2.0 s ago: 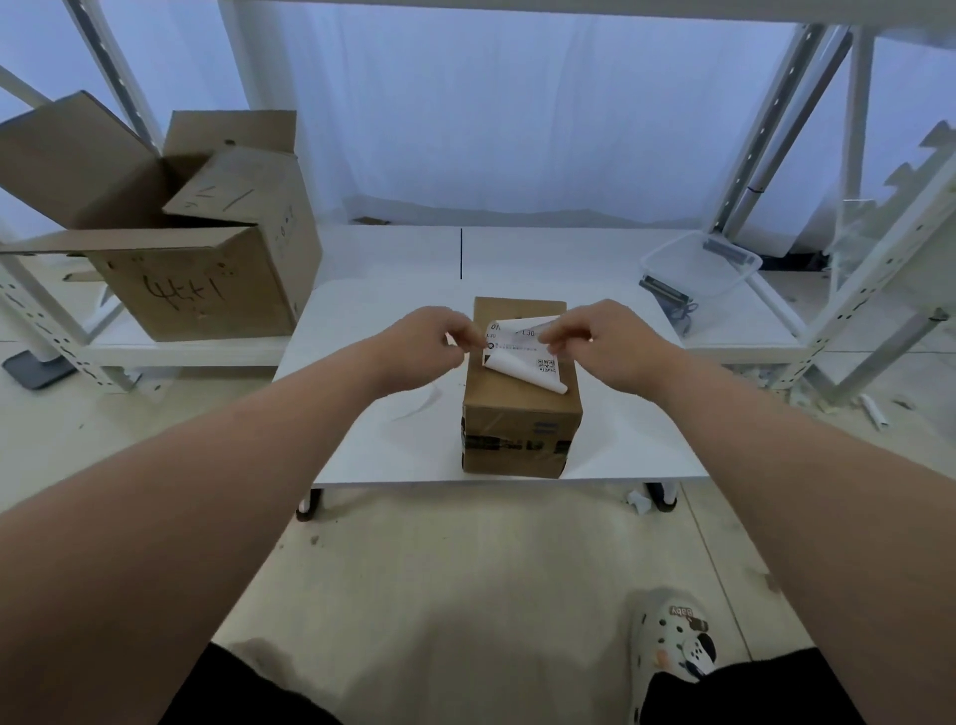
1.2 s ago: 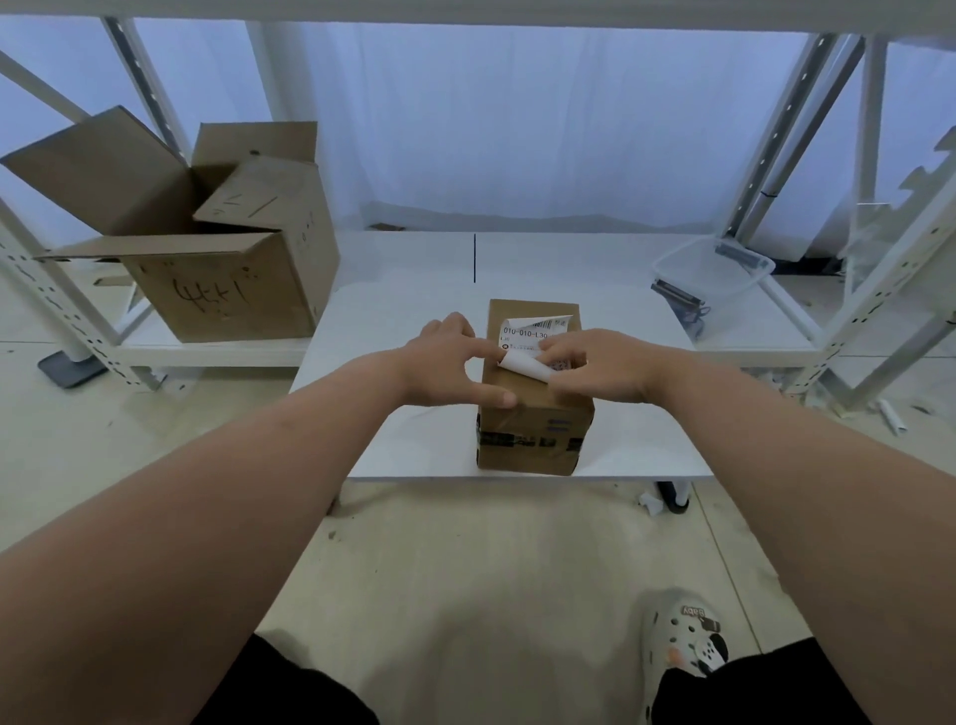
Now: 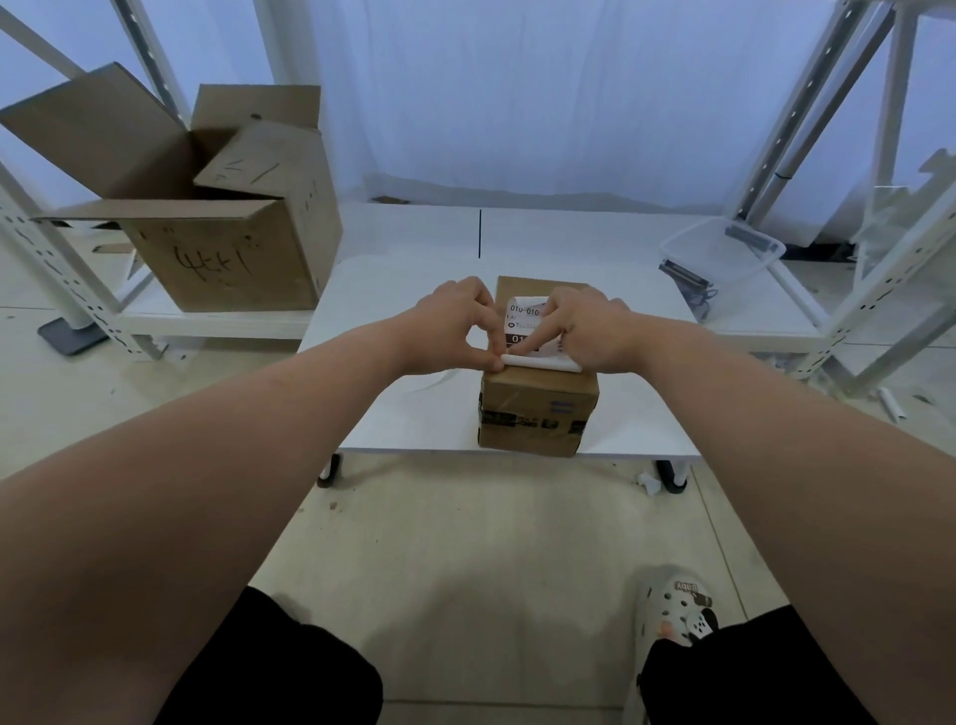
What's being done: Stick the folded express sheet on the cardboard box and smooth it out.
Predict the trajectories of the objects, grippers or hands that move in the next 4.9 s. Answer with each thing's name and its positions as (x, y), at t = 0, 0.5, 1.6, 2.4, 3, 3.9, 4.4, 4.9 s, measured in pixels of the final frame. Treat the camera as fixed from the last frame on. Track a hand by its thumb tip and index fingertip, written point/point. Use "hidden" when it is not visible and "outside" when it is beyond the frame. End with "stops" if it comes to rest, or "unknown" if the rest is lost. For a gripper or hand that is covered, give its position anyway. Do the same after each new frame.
left hand: (508, 366)/(506, 361) (505, 366)/(503, 361) (509, 362)/(516, 339) (517, 388)/(539, 341) (525, 400)/(547, 352) (530, 389)/(534, 352) (509, 368)/(519, 346) (528, 344)/(530, 317)
right hand: (566, 326)/(504, 349) (545, 327)/(498, 335) (553, 390)/(545, 315) (552, 384)/(536, 333) (553, 376)/(562, 361) (575, 315)/(562, 314) (574, 324)/(559, 330) (548, 342)/(539, 319)

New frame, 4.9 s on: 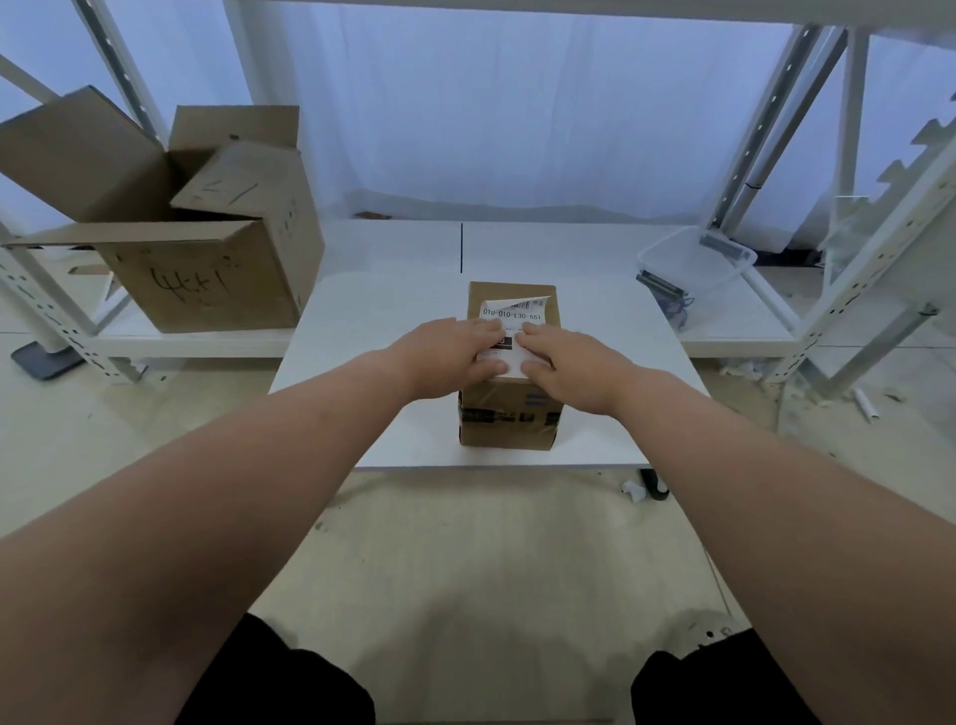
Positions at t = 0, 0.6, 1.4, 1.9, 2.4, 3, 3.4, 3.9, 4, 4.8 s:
left hand: (504, 360)/(507, 332) (511, 357)/(495, 339) (518, 365)/(507, 309) (505, 334)/(513, 310) (520, 338)/(504, 290) (521, 338)/(478, 284) (518, 290)/(478, 269) (478, 274)/(476, 270) (472, 274)/(473, 268) (509, 344)/(484, 290)
right hand: (524, 358)/(516, 335) (522, 353)/(534, 361) (517, 331)/(500, 324) (522, 321)/(508, 299) (524, 321)/(502, 308) (528, 310)/(542, 284) (529, 288)/(553, 268) (537, 278)/(547, 276) (548, 281)/(551, 272) (532, 339)/(533, 304)

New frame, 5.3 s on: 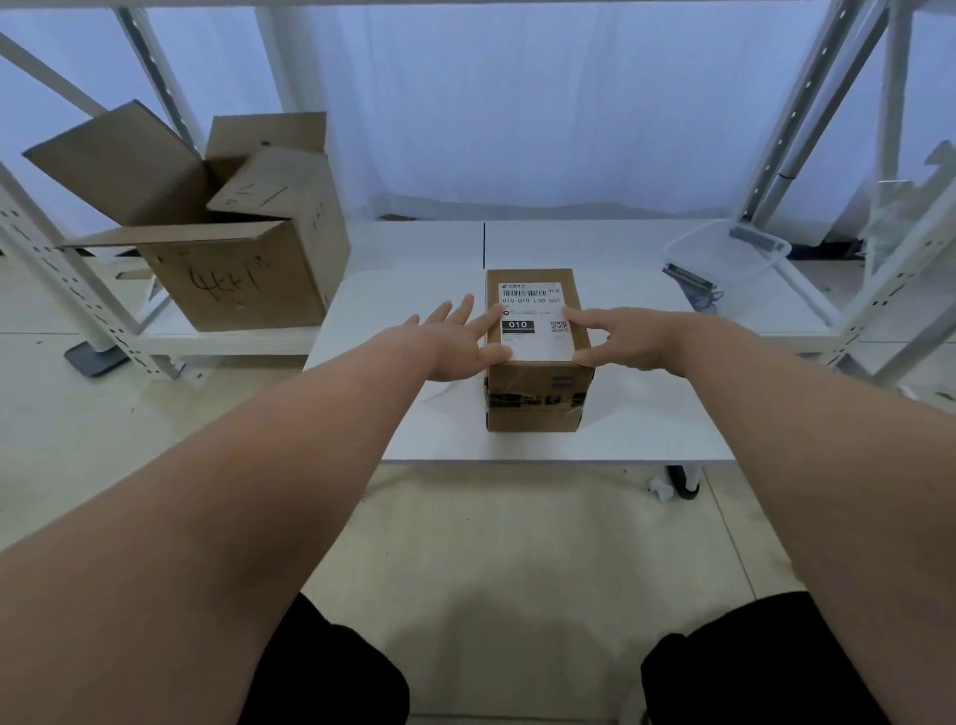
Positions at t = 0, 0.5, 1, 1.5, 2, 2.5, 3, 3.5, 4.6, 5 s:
left hand: (507, 349)/(499, 303) (519, 327)/(513, 296) (508, 308)/(520, 286) (513, 311)/(493, 275) (518, 309)/(501, 275) (525, 325)/(516, 289) (521, 354)/(512, 299) (531, 346)/(515, 299) (544, 339)/(514, 276) (534, 335)/(495, 277)
right hand: (572, 360)/(562, 312) (566, 322)/(558, 328) (548, 310)/(528, 308) (553, 290)/(551, 279) (550, 296)/(546, 278) (552, 333)/(555, 296) (567, 363)/(555, 310) (555, 351)/(550, 304) (538, 303)/(518, 282) (577, 299)/(580, 282)

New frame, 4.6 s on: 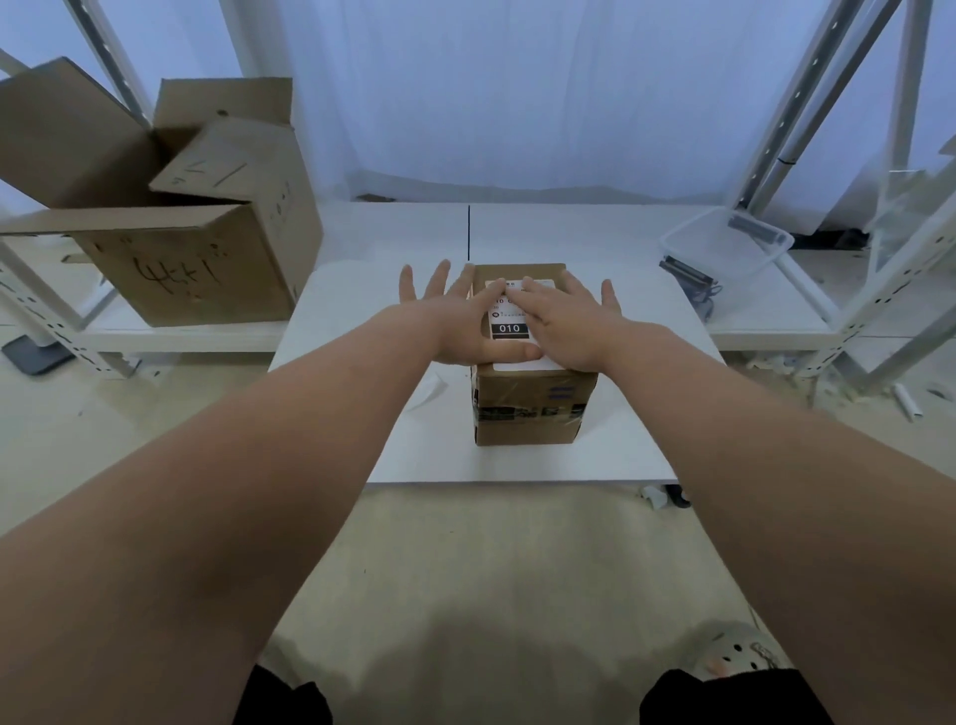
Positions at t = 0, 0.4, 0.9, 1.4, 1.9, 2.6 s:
white shipping label: (523, 321) (526, 322) (523, 320) (521, 323) (522, 319) (509, 280)
small taped cardboard box: (529, 359) (529, 359) (525, 358) (523, 358) (523, 355) (510, 316)
left hand: (536, 353)/(503, 276) (526, 347)/(481, 276) (512, 353)/(499, 339) (493, 395)/(505, 379) (497, 359)/(499, 356) (466, 304)/(467, 314)
right hand: (530, 308)/(507, 282) (574, 304)/(577, 282) (529, 347)/(533, 319) (567, 363)/(540, 322) (550, 347)/(542, 340) (567, 295)/(565, 293)

